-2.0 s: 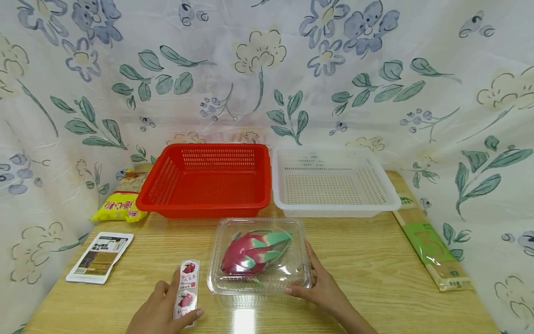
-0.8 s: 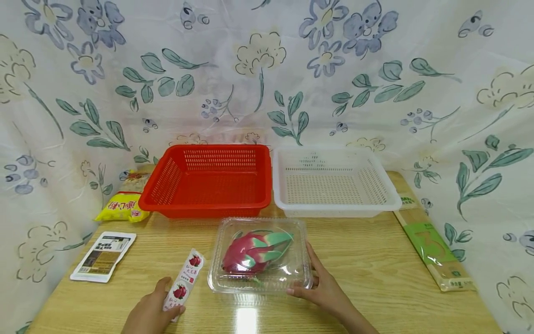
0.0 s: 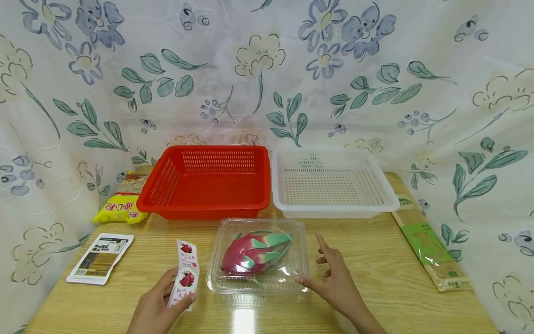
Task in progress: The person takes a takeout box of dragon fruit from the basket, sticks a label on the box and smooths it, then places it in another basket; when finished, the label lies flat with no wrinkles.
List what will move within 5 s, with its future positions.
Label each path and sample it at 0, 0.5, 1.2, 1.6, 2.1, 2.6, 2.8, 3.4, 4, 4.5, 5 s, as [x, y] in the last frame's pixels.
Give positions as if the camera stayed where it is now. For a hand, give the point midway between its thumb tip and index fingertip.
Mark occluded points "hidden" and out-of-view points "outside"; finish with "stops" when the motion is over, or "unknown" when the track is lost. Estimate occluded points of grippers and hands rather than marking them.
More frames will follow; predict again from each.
dragon fruit label sticker: [188, 254] [210, 253] [236, 259] [248, 264] [258, 271] [263, 273] [265, 276] [265, 287] [266, 296] [264, 283] [269, 278]
white label backing strip with a sticker: [187, 273] [209, 273] [232, 282] [244, 288] [253, 296] [258, 299] [260, 302] [263, 307] [262, 309] [259, 308] [252, 305]
left hand: [186, 282] [209, 284] [230, 293] [243, 302] [253, 306] [257, 312] [256, 314] [258, 318] [258, 324] [252, 320] [246, 319]
right hand: [301, 255] [296, 255] [283, 266] [272, 277] [266, 282] [262, 286] [260, 289] [257, 296] [254, 299] [261, 292] [268, 281]

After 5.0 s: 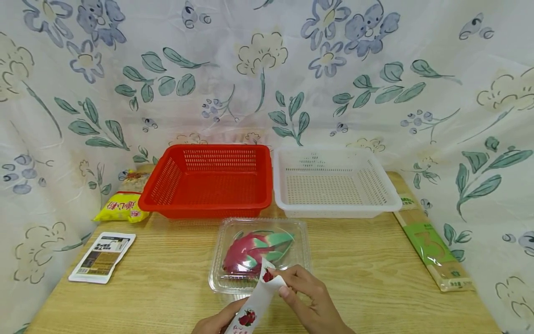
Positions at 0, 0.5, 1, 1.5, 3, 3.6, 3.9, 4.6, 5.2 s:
dragon fruit label sticker: [271, 277] [277, 278] [283, 274] [283, 254] [268, 235] [266, 242] stops
white label backing strip with a sticker: [255, 304] [250, 306] [245, 307] [214, 302] [195, 285] [197, 286] [192, 288] [196, 274] [196, 274]
left hand: [248, 319] [243, 317] [235, 318] [212, 305] [193, 285] [189, 288] [186, 290] [183, 285] [228, 266]
right hand: [271, 281] [277, 275] [285, 271] [287, 259] [266, 236] [262, 238] [259, 240] [258, 247] [260, 247]

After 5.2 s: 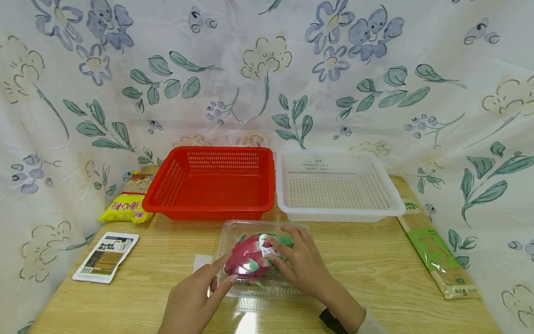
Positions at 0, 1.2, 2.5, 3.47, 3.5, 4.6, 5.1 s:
left hand: [229, 268] [255, 246] [258, 252] [257, 251] [257, 251] [234, 248] [218, 250]
right hand: [262, 249] [263, 252] [268, 249] [260, 244] [261, 244] [301, 245] [301, 256]

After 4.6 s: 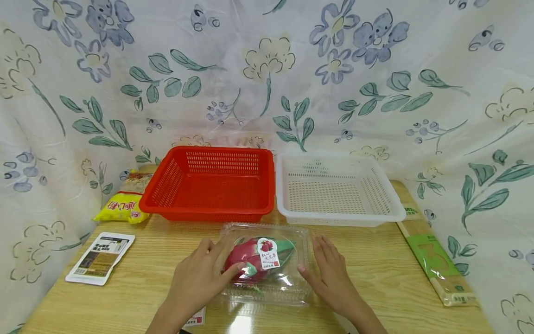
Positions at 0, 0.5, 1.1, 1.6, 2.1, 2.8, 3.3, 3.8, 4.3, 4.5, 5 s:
left hand: [233, 252] [217, 253] [221, 259] [223, 263] [225, 246] [242, 244] [217, 243] [218, 259] [223, 264] stops
right hand: [301, 250] [301, 261] [297, 266] [294, 271] stops

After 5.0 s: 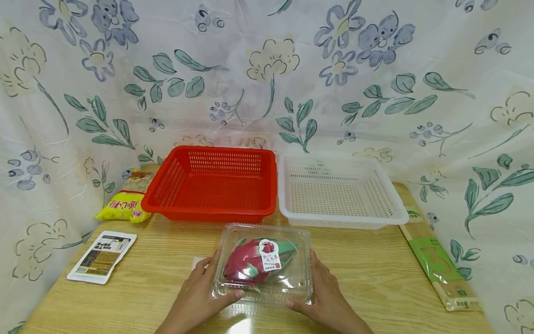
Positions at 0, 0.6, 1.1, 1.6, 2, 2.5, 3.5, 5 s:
dragon fruit label sticker: [270, 255] [269, 255] [269, 255] [271, 255] [271, 255] [271, 254] [270, 254] [275, 245]
right hand: [295, 275] [293, 274] [294, 274] [296, 273] [296, 273] [296, 271] [297, 271] [302, 262]

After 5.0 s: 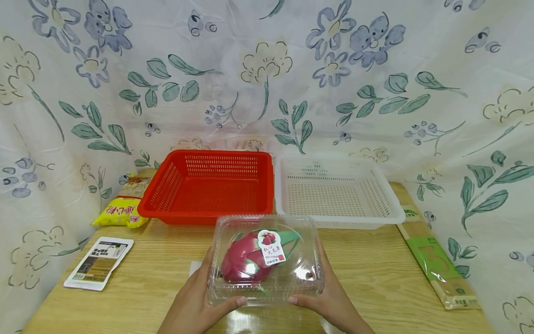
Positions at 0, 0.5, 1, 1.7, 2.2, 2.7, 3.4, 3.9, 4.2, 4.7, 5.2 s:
clear plastic takeout box with dragon fruit: [266, 259] [267, 255] [269, 252] [273, 249] [276, 247] [278, 246] [281, 242] [284, 239] [284, 238] [286, 236] [289, 233]
dragon fruit label sticker: [271, 247] [272, 243] [275, 240] [279, 237] [281, 236] [283, 234] [285, 230] [288, 227] [288, 226] [291, 224] [293, 222]
left hand: [227, 265] [226, 261] [228, 256] [231, 254] [234, 251] [236, 249] [239, 247] [242, 244] [243, 243] [244, 240] [246, 237]
right hand: [298, 263] [298, 259] [303, 257] [305, 254] [307, 251] [309, 251] [311, 248] [314, 244] [314, 244] [316, 240] [319, 239]

